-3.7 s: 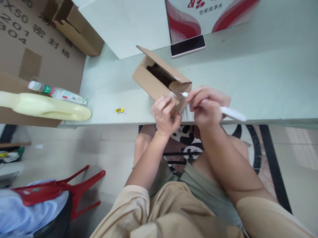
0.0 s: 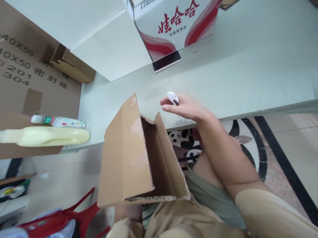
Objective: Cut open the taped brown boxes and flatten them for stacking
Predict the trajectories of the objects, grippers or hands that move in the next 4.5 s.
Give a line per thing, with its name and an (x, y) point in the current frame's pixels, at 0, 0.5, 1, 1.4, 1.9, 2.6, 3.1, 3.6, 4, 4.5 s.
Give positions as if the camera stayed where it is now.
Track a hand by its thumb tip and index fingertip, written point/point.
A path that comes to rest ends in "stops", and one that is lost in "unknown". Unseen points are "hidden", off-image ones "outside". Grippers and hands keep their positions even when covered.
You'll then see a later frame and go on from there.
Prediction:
brown cardboard box: hidden (155, 153) (166, 141) (136, 110) (148, 95) (149, 89) (287, 20) outside stops
white utility knife: (173, 99) (170, 102) (176, 95) (189, 93) (190, 88) (176, 102) outside (265, 15) (209, 63) (128, 88)
right hand: (161, 108)/(162, 106) (166, 115)/(165, 115) (164, 107)/(166, 108) (173, 79)/(171, 91) (174, 84)/(180, 91) (163, 92)/(172, 96) (305, 73)/(308, 77) (251, 9)/(248, 7) (195, 60)/(191, 63) (122, 91)/(123, 91)

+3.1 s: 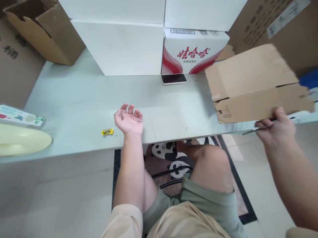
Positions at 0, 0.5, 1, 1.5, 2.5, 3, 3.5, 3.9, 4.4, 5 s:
brown cardboard box: (256, 85) (225, 57) stops
white utility knife: (281, 121) (250, 78) (224, 93) (152, 92) (21, 38) (51, 61) (178, 106) (202, 110) (201, 114) (207, 113)
brown cardboard box: (50, 33) (50, 33) (50, 33) (50, 33) (46, 42) (51, 58) (153, 104) (167, 106) (163, 109) (165, 115)
left hand: (119, 108)/(125, 106) (120, 106)/(127, 103) (110, 110)/(117, 107) (73, 129)/(71, 130) (56, 133)/(63, 136) (60, 137)/(63, 138) (84, 119)/(85, 112) (131, 114)/(127, 105) (133, 105)/(139, 114) (146, 111)/(135, 107)
right hand: (271, 112)/(278, 114) (242, 72)/(244, 71) (212, 88)/(210, 89) (141, 92)/(141, 93) (35, 48)/(40, 49) (56, 69)/(62, 72) (164, 104)/(170, 100) (191, 102)/(192, 103) (188, 111)/(192, 105) (196, 112)/(189, 110)

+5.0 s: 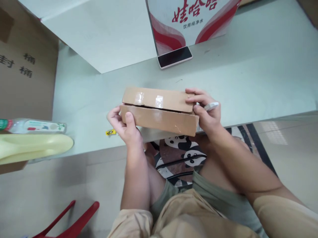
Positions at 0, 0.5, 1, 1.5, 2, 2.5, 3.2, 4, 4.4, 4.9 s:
white utility knife: (210, 106) (207, 109) (208, 112) (198, 109) (185, 127) (200, 122) (185, 124) (242, 94) (198, 138) (177, 138)
brown cardboard box: (160, 111) (155, 111) (137, 119) (147, 107) hidden (174, 85) hidden (125, 104) (131, 99) (123, 103)
left hand: (128, 115)/(119, 109) (131, 110)/(131, 101) (132, 108)/(134, 101) (109, 108)/(113, 102) unknown
right hand: (193, 106)/(185, 103) (193, 107)/(186, 105) (192, 109)/(186, 109) (189, 106)/(184, 101) (175, 123)/(171, 105) (186, 118)/(184, 100) (175, 124)/(169, 108) (293, 73)/(243, 80) (188, 139)/(182, 140) (169, 141)/(171, 145)

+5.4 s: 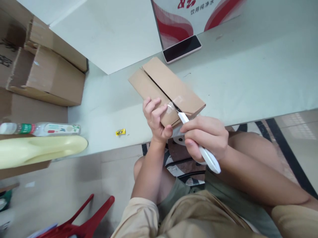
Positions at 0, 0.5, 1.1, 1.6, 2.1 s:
white utility knife: (198, 141) (200, 119) (202, 103) (199, 102) (203, 104)
brown cardboard box: (166, 93) (166, 91) (153, 98) (149, 94) (157, 90)
left hand: (170, 129)/(167, 108) (170, 130)/(165, 107) (149, 133)/(143, 118) (122, 122)/(133, 108) (123, 114)/(137, 105)

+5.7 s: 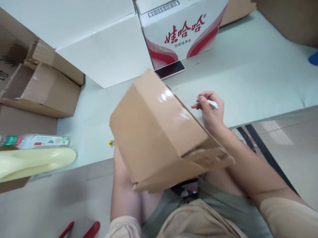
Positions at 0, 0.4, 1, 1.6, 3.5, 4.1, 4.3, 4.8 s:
white utility knife: (210, 102) (205, 105) (207, 103) (196, 107) (177, 118) (177, 119) (177, 119) hidden
brown cardboard box: hidden (141, 104) (169, 104) (166, 108) (162, 108) (156, 98) (158, 100) (161, 100)
right hand: (197, 96)/(198, 98) (196, 98)/(191, 97) (196, 101)/(196, 94) (186, 114)/(182, 109) (187, 101)/(181, 106) (181, 106)/(180, 110) (176, 107)/(178, 106) (171, 116)/(176, 112)

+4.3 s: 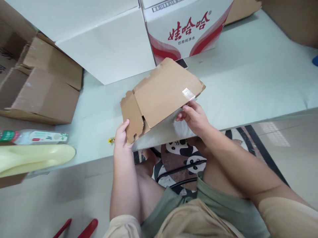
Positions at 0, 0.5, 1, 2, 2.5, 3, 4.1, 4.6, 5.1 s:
white utility knife: (179, 118) hidden hidden hidden (183, 112) (183, 112) (118, 107) (20, 110) hidden
brown cardboard box: (160, 98) (164, 98) (157, 96) (157, 115) (243, 79) hidden hidden hidden hidden
left hand: (129, 120)/(133, 117) (133, 122)/(131, 117) (127, 119)/(126, 117) (108, 120)/(115, 120) (107, 124)/(109, 125) (112, 118)/(114, 120) (82, 140)/(81, 144) (78, 143)/(75, 147) (78, 144)/(77, 148)
right hand: (179, 105)/(181, 103) (174, 114)/(178, 110) (167, 114)/(170, 111) (192, 108)/(188, 113) (250, 112)/(266, 123) unknown

